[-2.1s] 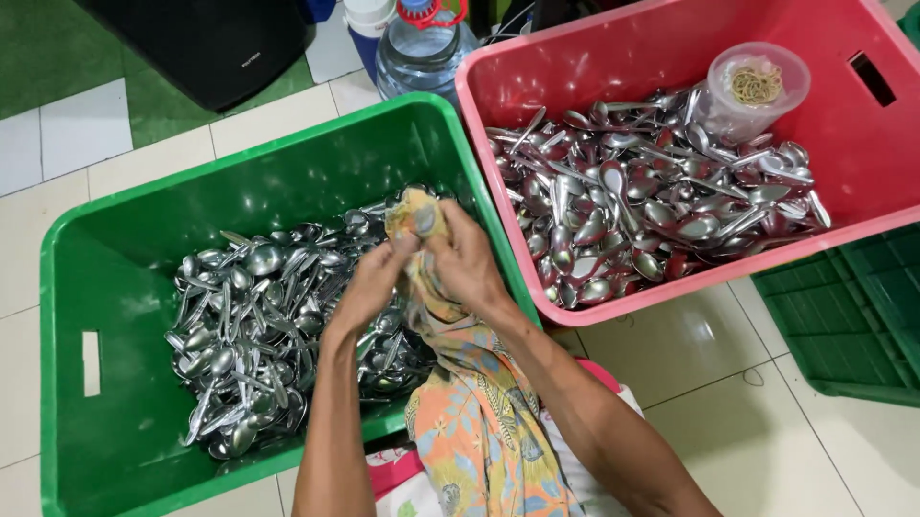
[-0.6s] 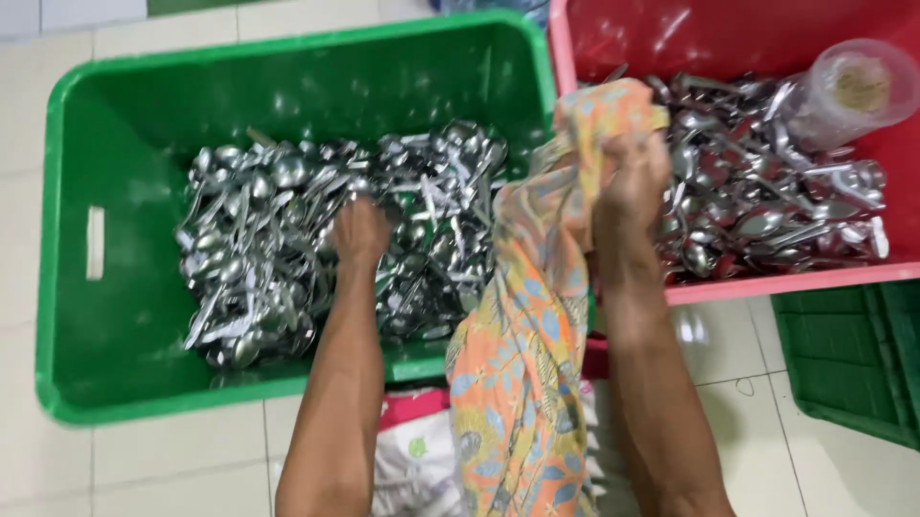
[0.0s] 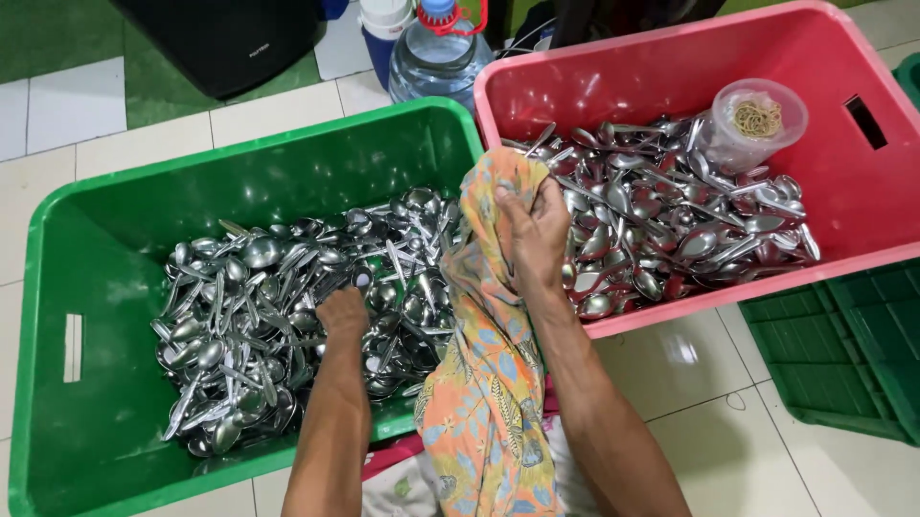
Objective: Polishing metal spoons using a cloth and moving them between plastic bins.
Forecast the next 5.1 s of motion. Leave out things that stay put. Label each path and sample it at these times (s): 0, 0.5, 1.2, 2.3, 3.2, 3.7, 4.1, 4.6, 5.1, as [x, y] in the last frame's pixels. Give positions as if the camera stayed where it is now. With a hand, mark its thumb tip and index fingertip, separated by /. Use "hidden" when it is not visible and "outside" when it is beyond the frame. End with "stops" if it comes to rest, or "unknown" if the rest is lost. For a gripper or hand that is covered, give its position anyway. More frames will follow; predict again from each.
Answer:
orange floral cloth: [486, 352] [483, 362] [478, 416] [462, 404] [444, 398] [447, 397] [452, 396] [455, 397] [449, 388]
metal spoons: hidden hidden [381, 244] [408, 244] [391, 246] [401, 249] [403, 243] [401, 246] [421, 207]
left hand: [350, 305]/[350, 310] [353, 295]/[343, 296] [382, 276]/[395, 281] [402, 257]/[405, 267] [391, 260]/[393, 273] [398, 257]/[399, 268] [399, 258]/[403, 271] [380, 256]/[390, 274] [457, 279]/[431, 307]
right hand: [492, 190]/[508, 179] [494, 203]/[491, 196] [423, 260]/[424, 252] [424, 230]/[432, 223] [402, 252]/[412, 240] [417, 240]/[426, 228] [410, 233]/[420, 230] [425, 238]/[433, 224] [434, 204]/[433, 205]

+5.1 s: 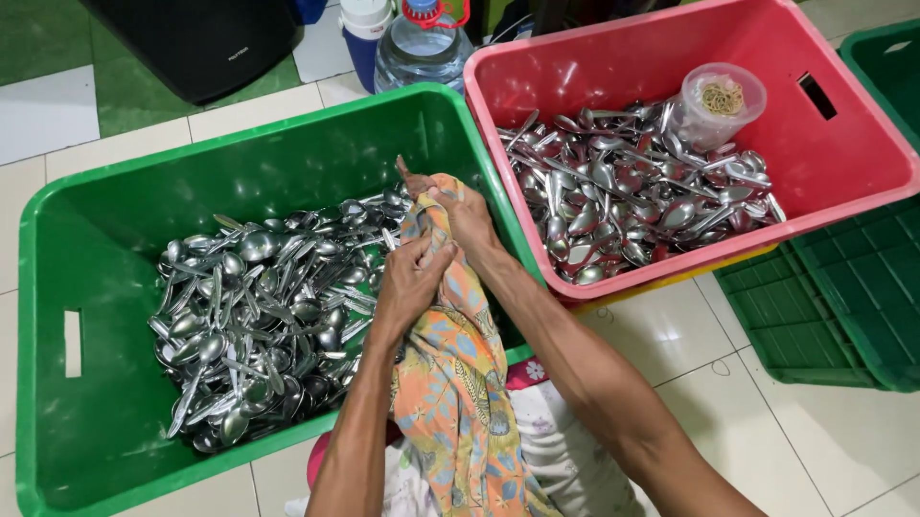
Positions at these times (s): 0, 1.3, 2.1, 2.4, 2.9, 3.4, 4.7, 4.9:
orange floral cloth: [450, 359] [451, 366] [453, 378] [451, 371] [448, 377] [445, 374] [448, 361] [445, 361]
metal spoons: [413, 190] [312, 225] [375, 208] [399, 228] [382, 239] [388, 238] [388, 166] [389, 162]
left hand: [453, 251]/[430, 280] [331, 231]/[336, 220] [374, 244]/[386, 233] [391, 252]/[403, 244] [369, 260]/[369, 244] [375, 255]/[376, 252] [449, 268]/[435, 290] [437, 260]/[436, 276]
right hand: [424, 186]/[424, 187] [407, 208]/[403, 220] [412, 215]/[413, 210] [415, 215]/[414, 212] [410, 216]/[414, 219] [399, 227]/[410, 231] [417, 188]/[419, 193] [415, 183]/[418, 194]

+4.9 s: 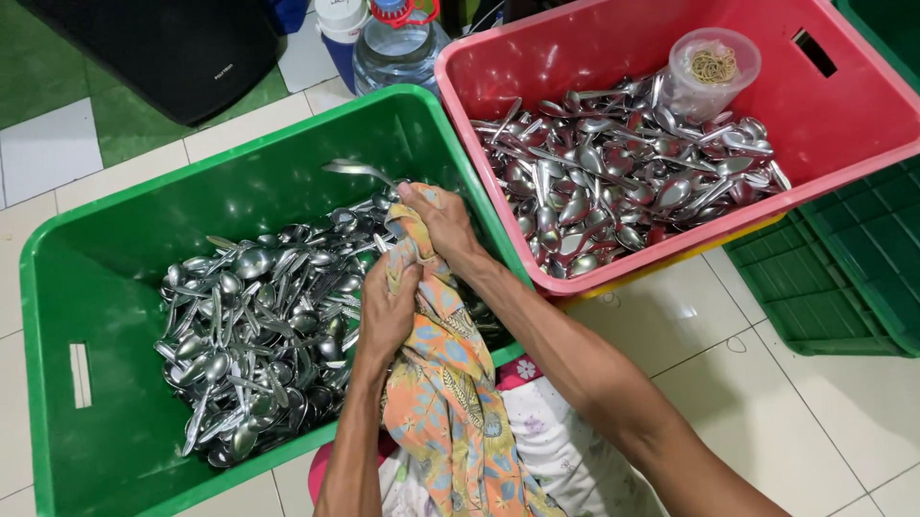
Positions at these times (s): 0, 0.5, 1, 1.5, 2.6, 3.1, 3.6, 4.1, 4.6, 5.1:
orange floral cloth: [438, 366] [441, 373] [443, 382] [445, 383] [446, 384] [443, 402] [449, 400] [443, 403] [444, 416] [444, 389]
metal spoons: [367, 172] [361, 187] [333, 229] [349, 259] [357, 235] [365, 250] [391, 235] [334, 302] [306, 298] [339, 270]
left hand: [418, 267]/[420, 284] [403, 256]/[416, 263] [357, 250]/[366, 230] [338, 269]/[354, 258] [356, 266]/[366, 263] [361, 276]/[369, 267] [382, 268]/[392, 284] [292, 267]/[311, 243] [279, 276]/[300, 260] [319, 267]/[328, 264]
right hand: [394, 192]/[400, 201] [388, 200]/[391, 212] [368, 245]/[368, 241] [358, 256]/[349, 245] [393, 213]/[397, 215] [374, 251]/[369, 240] [373, 241]/[374, 252] [361, 268]/[370, 287] [353, 314]/[345, 303] [357, 251]/[368, 244]

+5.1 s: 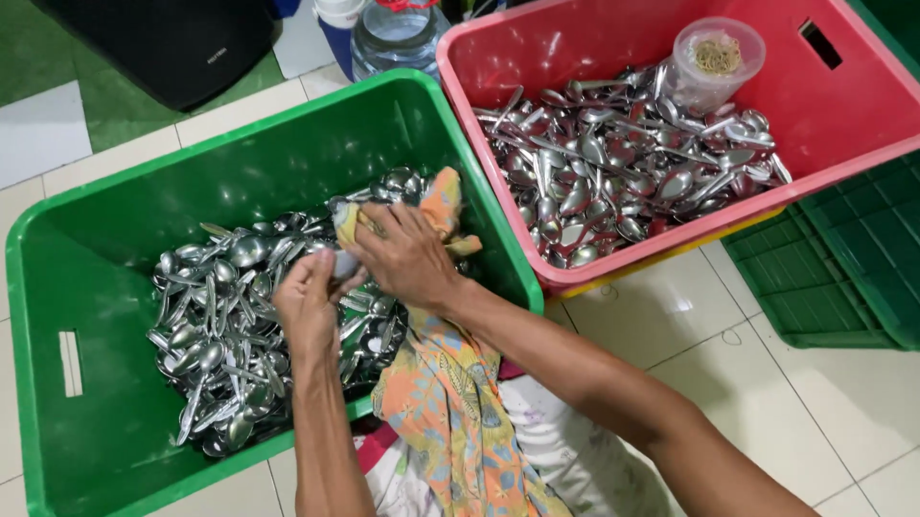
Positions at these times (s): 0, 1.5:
orange floral cloth: [443, 381] [421, 349]
left hand: [319, 257]/[329, 255] [348, 239]/[348, 231]
right hand: [358, 242]/[369, 235] [411, 215]/[420, 180]

